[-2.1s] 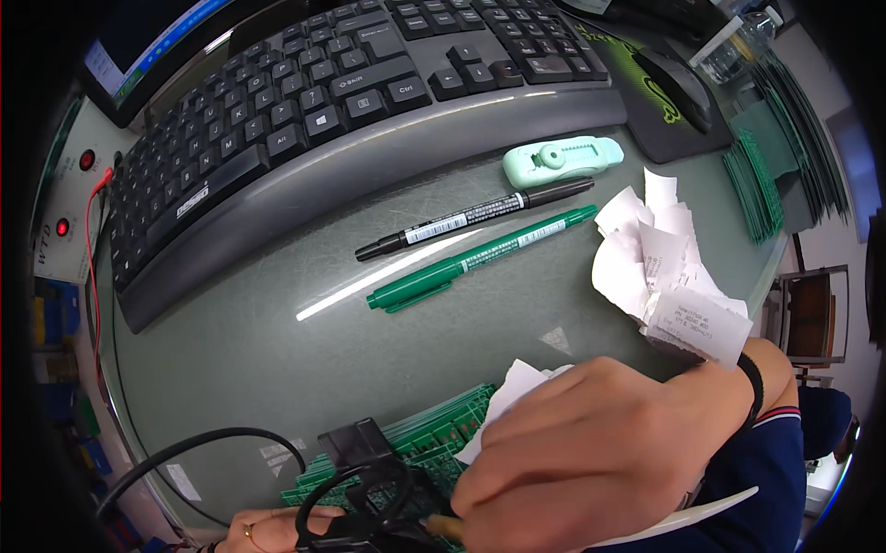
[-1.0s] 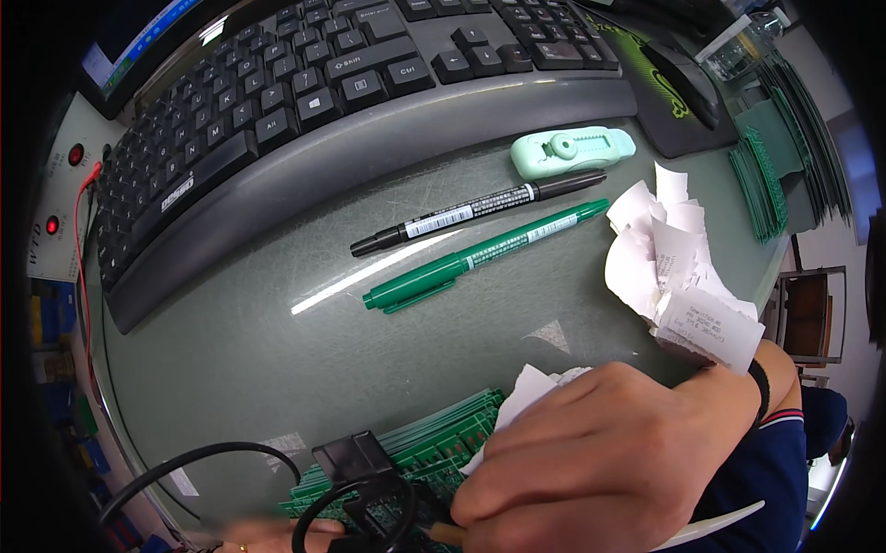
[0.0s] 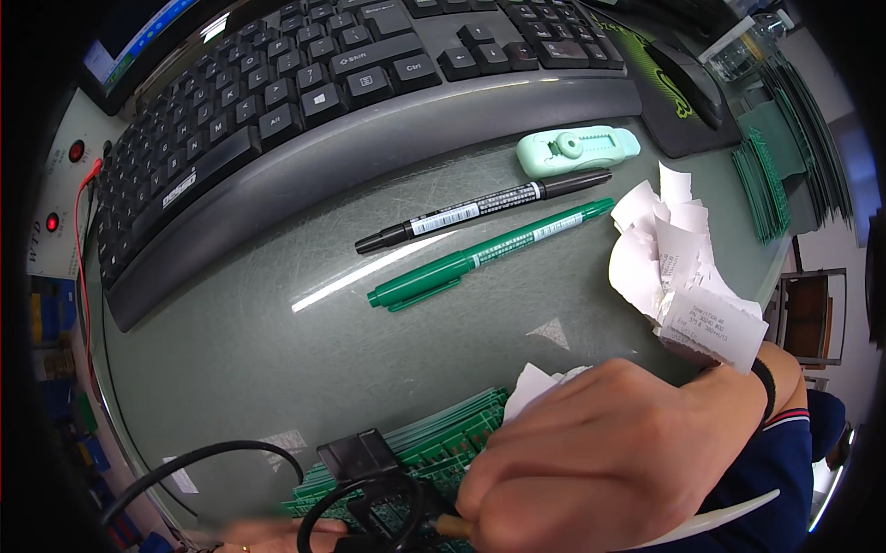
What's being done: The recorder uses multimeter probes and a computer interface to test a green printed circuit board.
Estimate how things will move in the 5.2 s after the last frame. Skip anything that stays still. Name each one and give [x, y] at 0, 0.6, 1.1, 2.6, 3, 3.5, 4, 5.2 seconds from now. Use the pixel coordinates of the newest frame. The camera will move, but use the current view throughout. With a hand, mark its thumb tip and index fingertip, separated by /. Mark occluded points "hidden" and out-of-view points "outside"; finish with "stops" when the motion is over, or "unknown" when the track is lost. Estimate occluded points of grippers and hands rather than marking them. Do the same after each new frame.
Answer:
white craft knife with yellow collar: [671, 532] [663, 528] [663, 529] [703, 530] [705, 534] [671, 529] outside outside
black folding magnifier: [364, 499] [366, 501] [367, 500] [363, 503] [363, 504] [365, 499] outside [718, 158]
green printed circuit board: [436, 484] [438, 483] [437, 484] [436, 480] [435, 482] [440, 477] [461, 549] [402, 518]
right hand: [487, 551]/[469, 527] [470, 521]/[467, 517] [502, 536]/[499, 521] [493, 533]/[488, 515] [492, 540]/[495, 517] [486, 546]/[483, 522] outside outside

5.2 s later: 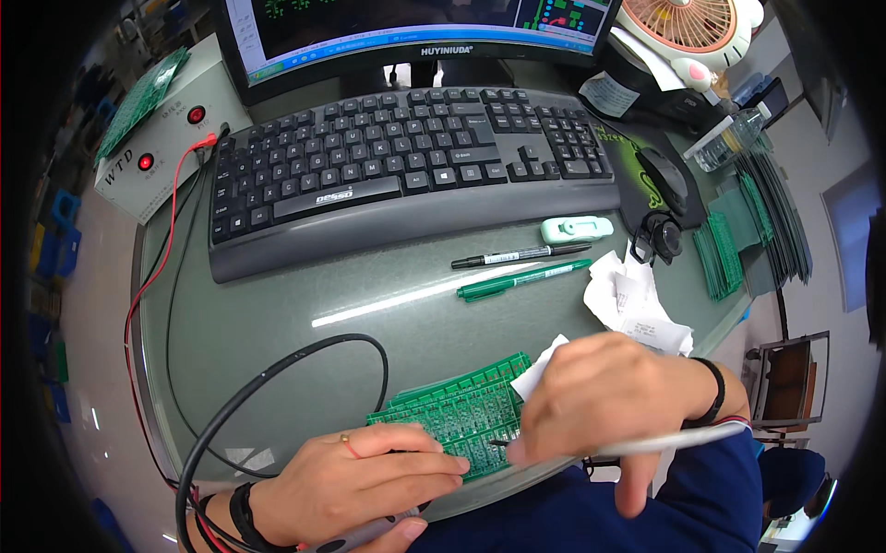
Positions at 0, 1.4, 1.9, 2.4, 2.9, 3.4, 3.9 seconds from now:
white craft knife with yellow collar: [623, 447] [595, 384] [591, 379] [588, 377] [641, 404] [637, 327] [589, 387]
red test probe: hidden hidden hidden hidden outside [281, 421] [327, 433]
gray test probe with black tip: [363, 534] hidden [377, 529] [376, 527] [277, 530] [612, 310] [592, 375]
right hand: [576, 506]/[531, 452] [503, 426]/[523, 401] [508, 426]/[519, 402] [511, 426]/[515, 400] [543, 453]/[528, 416] [556, 363]/[568, 336] [505, 420]/[533, 386]

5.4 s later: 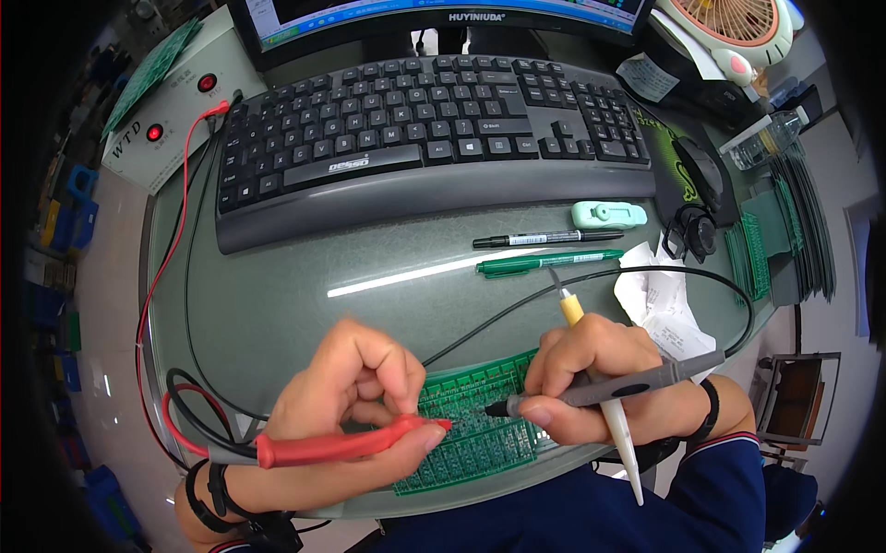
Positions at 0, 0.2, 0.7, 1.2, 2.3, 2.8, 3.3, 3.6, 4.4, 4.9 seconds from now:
white craft knife with yellow collar: [608, 395] [608, 394] [609, 392] [597, 391] [627, 401] [662, 404] [614, 422] [610, 419] [590, 416] [590, 417]
red test probe: [346, 445] [347, 454] [349, 455] [373, 476] [282, 471] [277, 392] [296, 398] [298, 404] [306, 410] [307, 411]
gray test probe with black tip: [609, 388] [610, 384] [609, 381] [598, 358] [257, 422] [271, 323] [297, 332] [299, 335] [310, 338] [311, 337]
green marker pen: [548, 260] [548, 260] [548, 260] [548, 260] [566, 369] [657, 389] [625, 424] [621, 425] [602, 423] [602, 424]
left hand: [434, 442]/[391, 381] [435, 440]/[392, 387] [438, 448]/[395, 392] [458, 470]/[448, 338] [411, 468]/[403, 492] [353, 358]/[373, 445] [379, 378]/[392, 454] [385, 384]/[395, 459] [397, 389]/[404, 459] [399, 388]/[405, 458]
right hand: [515, 420]/[550, 390] [516, 416]/[551, 386] [515, 410]/[553, 383] [495, 423]/[519, 371] [511, 459]/[522, 373] [572, 426]/[604, 386] [524, 440]/[550, 414] [522, 446]/[544, 420] [505, 439]/[532, 413] [505, 437]/[534, 414]

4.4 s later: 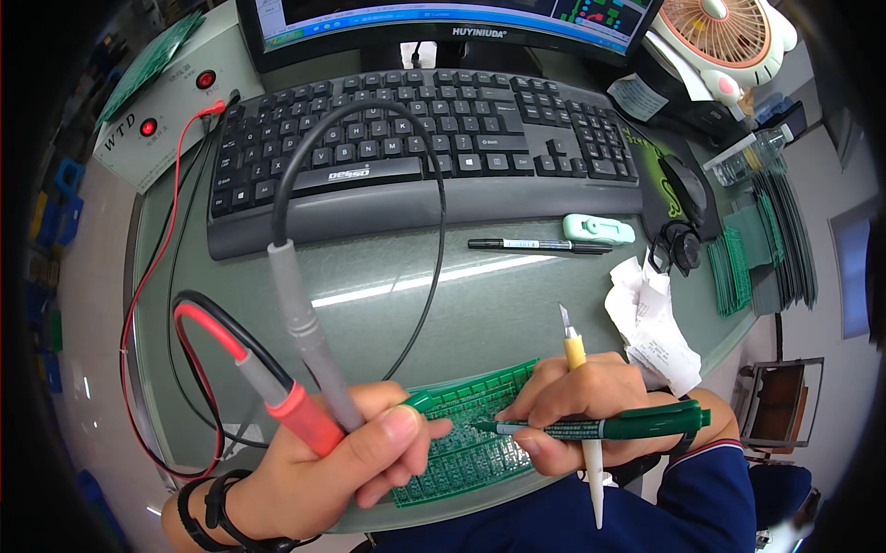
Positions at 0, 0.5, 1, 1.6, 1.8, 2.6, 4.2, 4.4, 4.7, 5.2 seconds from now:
white craft knife with yellow collar: [588, 422] [588, 423] [589, 419] [588, 420] [592, 419] [647, 375] [638, 429] [641, 428] [612, 421] [599, 412]
red test probe: [310, 423] [311, 424] [312, 424] [312, 423] [314, 424] [321, 432] [333, 532] [326, 518] [322, 497] [326, 488]
gray test probe with black tip: [314, 348] [315, 348] [318, 348] [321, 346] [319, 346] [338, 361] [347, 477] [337, 459] [342, 434] [357, 423]
green marker pen: [598, 429] [599, 430] [601, 424] [600, 428] [604, 423] [599, 343] [535, 302] stops
left hand: [407, 400]/[409, 470] [409, 399]/[410, 469] [410, 401]/[411, 470] [411, 396]/[412, 470] [412, 397]/[411, 469] [421, 432]/[443, 476] [417, 535]/[459, 519] [412, 526]/[444, 513] [399, 513]/[422, 511] [405, 505]/[414, 507]
right hand: [506, 447]/[532, 421] [506, 445]/[534, 422] [506, 445]/[534, 422] [507, 443]/[535, 419] [509, 445]/[535, 422] [573, 386]/[573, 354] [540, 460]/[525, 449] [539, 448]/[524, 429] [520, 454]/[524, 435] [517, 450]/[530, 427]

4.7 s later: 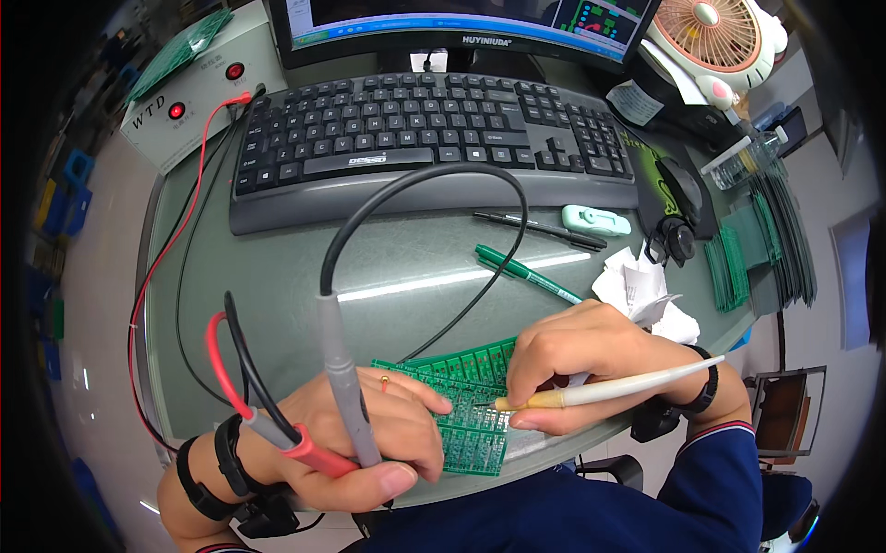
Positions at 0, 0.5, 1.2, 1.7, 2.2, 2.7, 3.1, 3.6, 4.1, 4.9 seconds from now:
white craft knife with yellow collar: [609, 388] [597, 382] [594, 383] [611, 398] [573, 459] [567, 462] [567, 461] [568, 459] [646, 372] [630, 354]
red test probe: [323, 458] [327, 448] [336, 468] [341, 493] [380, 518] [382, 523] [384, 522] [387, 512] [301, 435] [354, 362]
gray test probe with black tip: [347, 394] [364, 384] [366, 409] [354, 427] [388, 476] [387, 474] [384, 478] [386, 470] [334, 355] [614, 346]
green printed circuit board: [447, 422] [448, 421] [447, 421] [460, 411] [461, 396] [461, 392] [462, 391] [466, 385] [463, 416] [463, 416]
left hand: [399, 473]/[422, 480] [406, 463]/[414, 476] [423, 474]/[411, 477] [424, 492]/[471, 478] [457, 517]/[497, 473] [454, 512]/[488, 477] [457, 513]/[498, 476] [453, 509]/[496, 473] [442, 457]/[461, 468] [424, 376]/[404, 331]
right hand: [520, 422]/[525, 401] [517, 420]/[530, 397] [514, 419]/[531, 396] [527, 413]/[538, 391] [495, 426]/[529, 421] [493, 421]/[525, 420] unknown

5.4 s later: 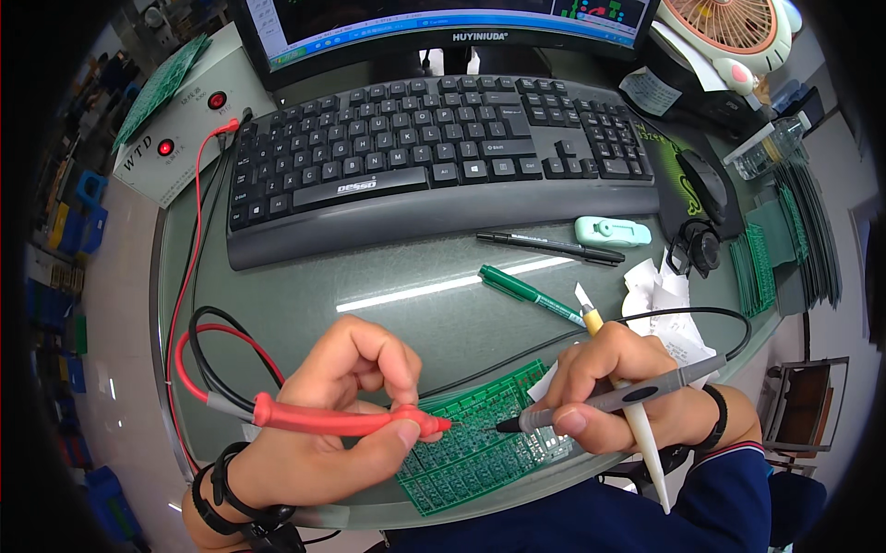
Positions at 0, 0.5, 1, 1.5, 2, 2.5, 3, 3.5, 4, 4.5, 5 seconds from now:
white craft knife with yellow collar: [630, 401] [625, 402] [623, 408] [622, 411] [683, 260] [655, 238] [708, 362] [790, 248] [744, 241] [759, 251] [713, 191]
red test probe: [346, 422] [348, 419] [350, 423] [352, 430] [312, 431] [294, 398] [251, 428] [368, 410] [371, 429] [441, 372] [457, 419]
gray test probe with black tip: [616, 398] [616, 399] [615, 408] [612, 404] [219, 347] [306, 351] [207, 346] [346, 315] [332, 340] [408, 337] [436, 386]
green printed circuit board: [468, 449] [468, 449] [468, 449] [468, 449] [468, 449] [468, 449] [463, 428] [802, 210] [743, 259] [755, 268] [755, 268]
left hand: [420, 428]/[401, 376] [419, 421]/[393, 377] [417, 425]/[393, 379] [420, 429]/[398, 381] [310, 377]/[339, 402] [349, 409]/[351, 409] [314, 388]/[320, 401] [411, 328]/[444, 356] [370, 345]/[437, 379] [503, 384]/[500, 346] [510, 445]/[524, 414]
right hand: [551, 428]/[569, 399] [545, 428]/[565, 402] [542, 434]/[560, 408] [538, 429]/[559, 403] [625, 208]/[609, 215] [620, 202]/[629, 202] [663, 352]/[666, 314] [768, 235]/[796, 225] [729, 248]/[744, 219] [734, 245]/[753, 200] [669, 141]/[656, 145]

